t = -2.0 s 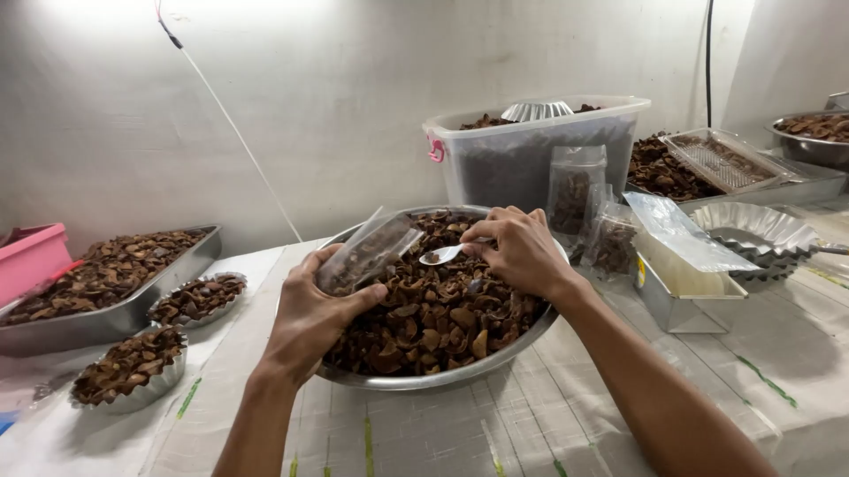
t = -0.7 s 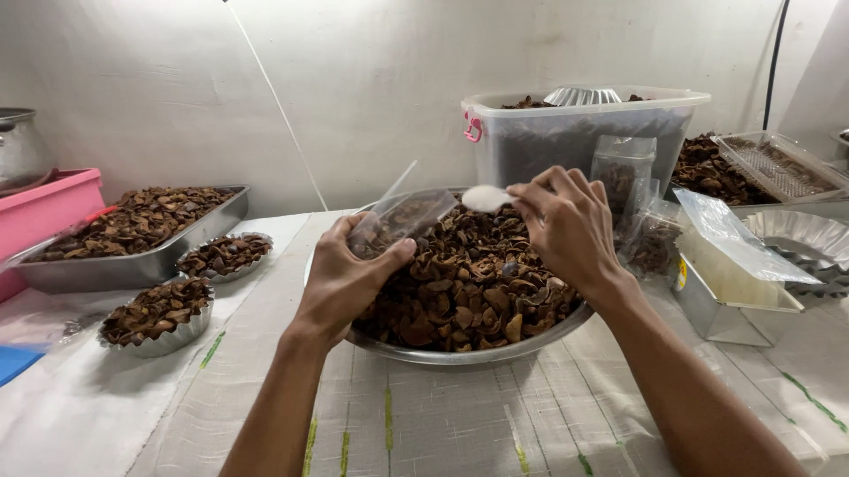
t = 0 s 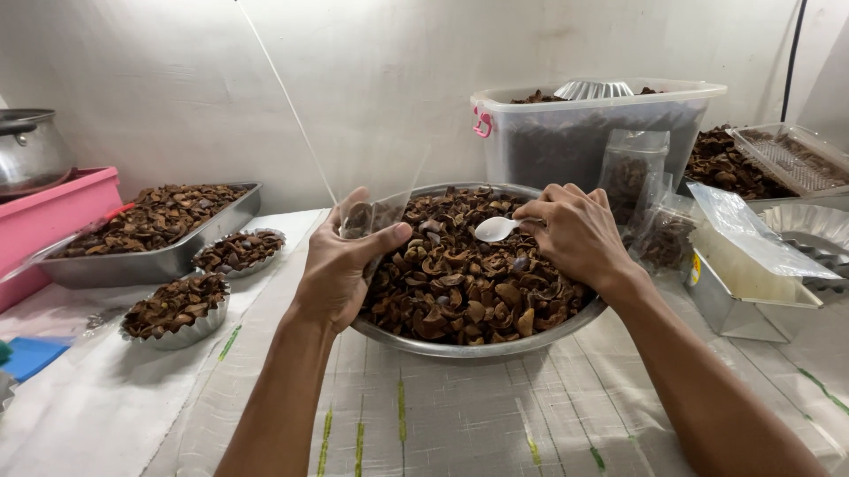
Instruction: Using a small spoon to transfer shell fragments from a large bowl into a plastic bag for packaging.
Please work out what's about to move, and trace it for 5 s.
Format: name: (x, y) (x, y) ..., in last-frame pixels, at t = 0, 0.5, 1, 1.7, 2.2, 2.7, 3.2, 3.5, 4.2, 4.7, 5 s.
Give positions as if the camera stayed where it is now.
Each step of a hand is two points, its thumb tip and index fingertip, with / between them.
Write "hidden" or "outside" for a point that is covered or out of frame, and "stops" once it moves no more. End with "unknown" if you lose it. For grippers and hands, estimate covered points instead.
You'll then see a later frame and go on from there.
small white plastic spoon: (507, 227) (504, 241) (494, 229) (503, 194) (498, 196) (498, 198) (483, 194) (518, 178) (496, 236) (496, 239) (496, 221)
clear plastic bag with shell fragments: (378, 209) (388, 211) (395, 209) (421, 220) (421, 219) (419, 217) (434, 221) (417, 213) (424, 211) (416, 210) (425, 217)
left hand: (404, 230)/(363, 198) (411, 239)/(371, 201) (423, 238)/(387, 207) (461, 267)/(405, 199) (460, 263)/(403, 203) (461, 255)/(401, 203) (451, 267)/(402, 208) (453, 248)/(410, 207) (454, 250)/(415, 214) (446, 242)/(405, 200) (451, 265)/(402, 208)
right hand: (519, 227)/(523, 226) (516, 237)/(509, 239) (511, 229)/(504, 226) (528, 194)/(525, 190) (523, 194)/(522, 191) (521, 193)/(521, 192) (514, 198)/(508, 193) (539, 182)/(537, 182) (510, 232)/(507, 235) (510, 233)/(506, 234) (516, 220)/(510, 221)

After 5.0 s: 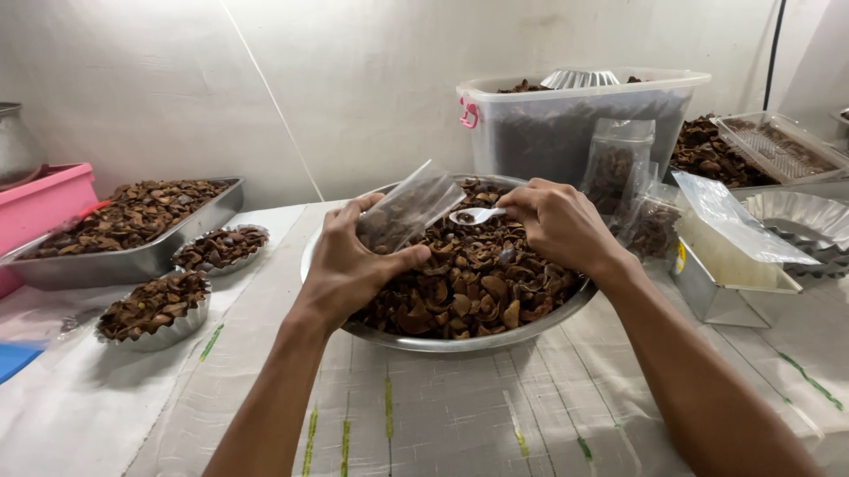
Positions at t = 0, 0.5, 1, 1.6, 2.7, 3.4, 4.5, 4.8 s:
small white plastic spoon: (483, 213) (511, 179) (467, 203) (503, 234) (500, 210) (462, 197) (491, 237) (490, 227)
clear plastic bag with shell fragments: (410, 209) (413, 211) (416, 215) (371, 214) (404, 209) (415, 213) (407, 208) (408, 206)
left hand: (437, 258)/(386, 201) (439, 260)/(383, 205) (441, 263)/(387, 207) (364, 188)/(369, 202) (438, 265)/(392, 200) (430, 263)/(397, 206) (432, 259)/(395, 211) (432, 256)/(394, 206)
right hand: (503, 212)/(497, 213) (537, 173)/(530, 175) (499, 203)/(489, 203) (518, 230)/(517, 229) (515, 201)/(519, 208) (485, 202)/(486, 200) (502, 234)/(509, 237) (504, 221)/(509, 227)

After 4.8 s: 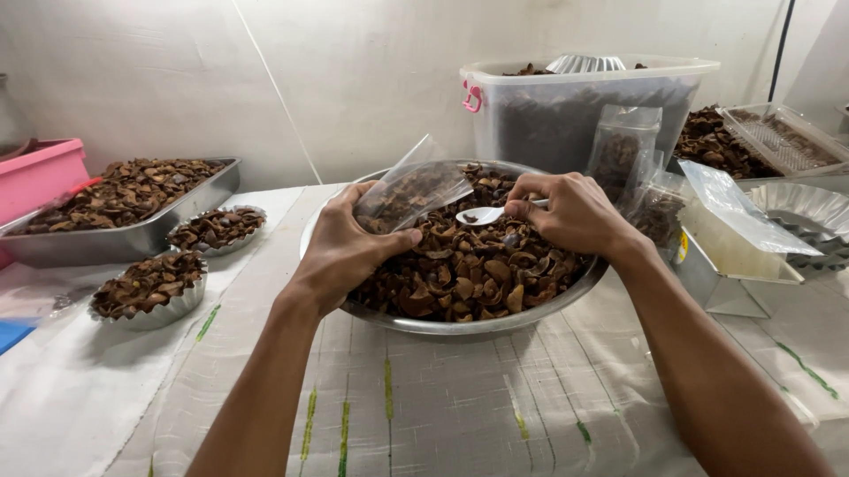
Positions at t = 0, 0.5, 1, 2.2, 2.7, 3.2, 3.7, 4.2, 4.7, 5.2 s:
small white plastic spoon: (492, 213) (505, 174) (509, 174) (486, 211) (494, 213) (488, 218) (491, 208) (511, 204) (509, 217) (515, 192)
clear plastic bag with shell fragments: (410, 189) (412, 195) (401, 187) (380, 184) (373, 180) (379, 186) (391, 186) (406, 189) stops
left hand: (435, 241)/(395, 190) (431, 242)/(391, 192) (432, 222)/(395, 187) (421, 217)/(374, 186) (408, 207)/(367, 197) (413, 208)/(369, 198) (430, 221)/(379, 201) (433, 235)/(380, 203) (432, 234)/(379, 198) (436, 237)/(380, 183)
right hand: (507, 208)/(512, 213) (525, 176)/(529, 179) (526, 174)/(532, 177) (499, 208)/(502, 212) (503, 207)/(508, 211) (501, 213)/(500, 216) (505, 204)/(503, 213) (527, 199)/(528, 206) (517, 210)/(519, 220) (529, 188)/(533, 200)

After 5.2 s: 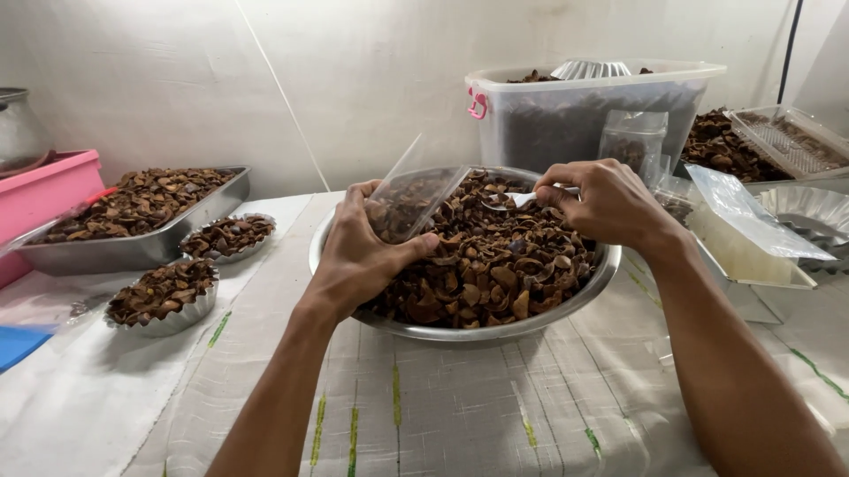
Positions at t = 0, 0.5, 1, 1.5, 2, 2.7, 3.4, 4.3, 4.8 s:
small white plastic spoon: (521, 199) (527, 178) (467, 189) (531, 148) (510, 217) (507, 231) (528, 213) (529, 233) (508, 226)
clear plastic bag with shell fragments: (415, 195) (424, 201) (431, 204) (403, 190) (354, 187) (385, 193) (393, 183) (411, 188) (411, 190)
left hand: (443, 244)/(388, 190) (440, 249)/(394, 192) (448, 248)/(400, 193) (432, 217)/(397, 194) (393, 208)/(373, 187) (418, 218)/(394, 202) (429, 217)/(392, 194) (436, 230)/(402, 202) (437, 234)/(402, 206)
right hand: (535, 194)/(540, 206) (556, 179)/(545, 176) (492, 195)/(495, 194) (551, 154)/(551, 150) (522, 211)/(525, 213) (516, 224)/(518, 223) (531, 199)/(553, 211) (526, 220)/(555, 225) (510, 215)/(538, 220)

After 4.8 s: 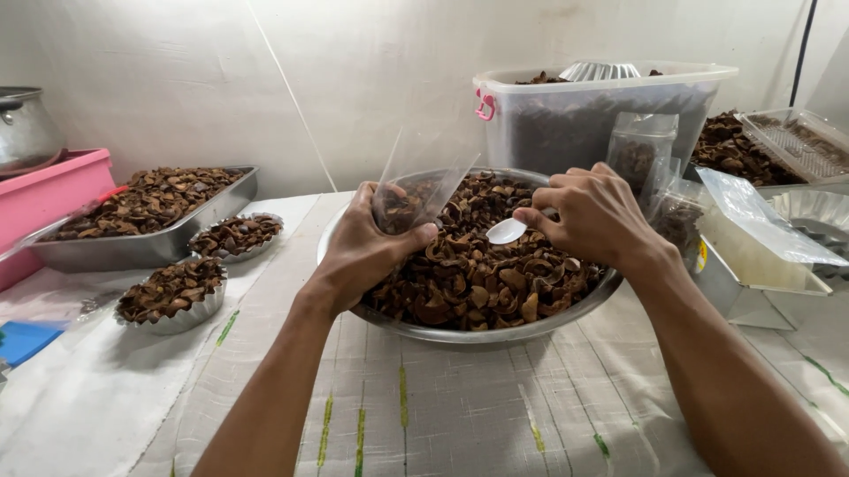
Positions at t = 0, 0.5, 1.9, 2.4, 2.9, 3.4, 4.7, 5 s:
small white plastic spoon: (516, 227) (506, 232) (524, 181) (522, 188) (501, 201) (535, 146) (550, 229) (542, 217)
clear plastic bag with shell fragments: (419, 189) (419, 190) (438, 199) (434, 198) (442, 202) (419, 183) (418, 185) (423, 189)
left hand: (444, 234)/(409, 205) (445, 233)/(412, 205) (460, 250)/(405, 177) (455, 248)/(393, 179) (457, 247)/(405, 180) (446, 218)/(408, 184) (438, 222)/(406, 187) (441, 235)/(402, 188)
right hand: (518, 216)/(546, 220) (510, 223)/(532, 230) (535, 174)/(559, 195) (533, 174)/(557, 196) (513, 187)/(542, 209) (557, 149)/(563, 153) (553, 225)/(564, 235) (553, 209)/(561, 222)

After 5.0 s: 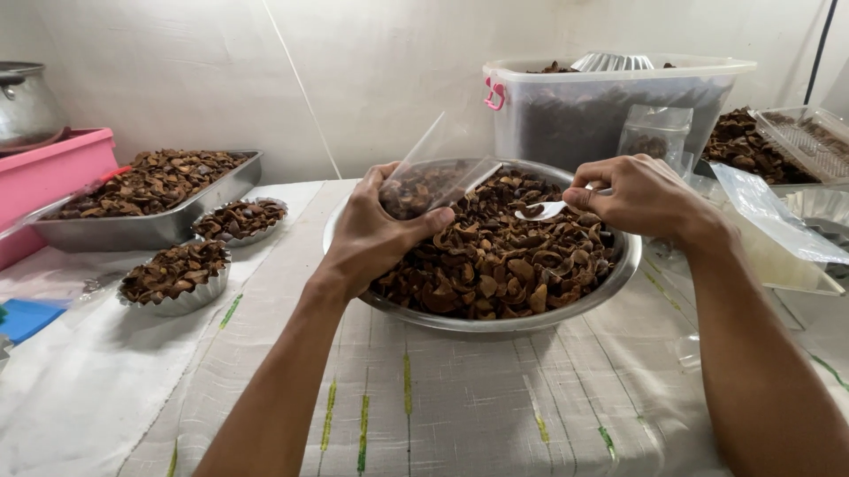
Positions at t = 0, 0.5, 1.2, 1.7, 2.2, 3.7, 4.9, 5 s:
small white plastic spoon: (552, 208) (556, 176) (509, 184) (502, 159) (475, 177) (561, 165) (562, 223) (557, 226)
clear plastic bag with shell fragments: (434, 175) (441, 183) (444, 193) (433, 172) (435, 179) (424, 172) stops
left hand: (451, 222)/(412, 175) (455, 228)/(412, 171) (462, 235)/(419, 173) (454, 212)/(419, 176) (446, 225)/(402, 169) (437, 219)/(412, 181) (435, 221)/(386, 155) (433, 221)/(390, 156)
right hand: (564, 200)/(572, 214) (576, 170)/(576, 176) (526, 175)/(537, 189) (529, 161)/(526, 158) (497, 184)/(488, 174) (578, 175)/(575, 161) (570, 224)/(567, 221) (566, 226)/(562, 225)

